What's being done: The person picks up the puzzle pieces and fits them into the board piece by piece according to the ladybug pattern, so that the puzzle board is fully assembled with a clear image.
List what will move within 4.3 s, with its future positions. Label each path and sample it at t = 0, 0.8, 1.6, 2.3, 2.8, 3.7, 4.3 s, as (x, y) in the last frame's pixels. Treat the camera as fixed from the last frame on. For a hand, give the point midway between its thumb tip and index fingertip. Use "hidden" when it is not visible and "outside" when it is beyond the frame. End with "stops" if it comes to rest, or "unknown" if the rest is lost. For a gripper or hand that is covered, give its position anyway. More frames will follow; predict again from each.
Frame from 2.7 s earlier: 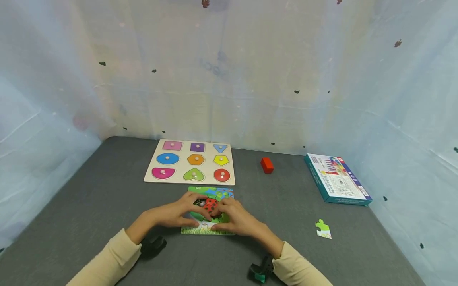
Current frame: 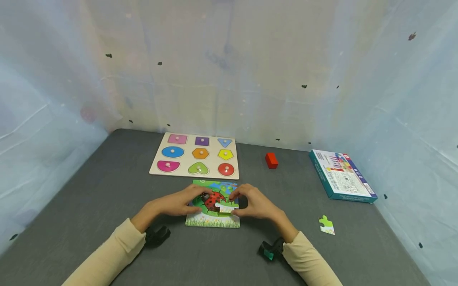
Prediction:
green and white jigsaw piece with ladybug legs: (227, 207) (218, 213) (212, 214) stops
left hand: (204, 202) (203, 208) (202, 216) (201, 218) (201, 218) (201, 219) (202, 214)
right hand: (228, 208) (219, 217) (213, 218) (214, 218) (214, 219) (214, 221) (214, 218)

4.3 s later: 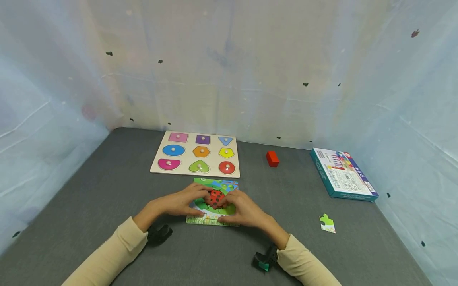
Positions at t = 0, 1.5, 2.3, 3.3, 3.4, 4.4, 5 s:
green and white corner jigsaw piece: (327, 223) (327, 223) (327, 223) (327, 221) (327, 221) (257, 208) (231, 212)
right hand: (215, 216) (214, 208) (288, 202) (323, 223) (323, 223) (253, 210) (227, 215)

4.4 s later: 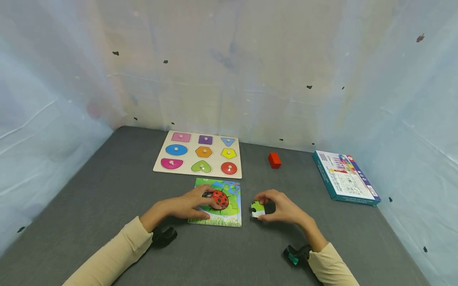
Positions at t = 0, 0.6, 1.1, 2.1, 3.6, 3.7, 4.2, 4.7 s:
green and white corner jigsaw piece: (258, 209) (233, 212) (232, 214) stops
right hand: (254, 211) (228, 216) (228, 219) (228, 213) (227, 209) (226, 207) stops

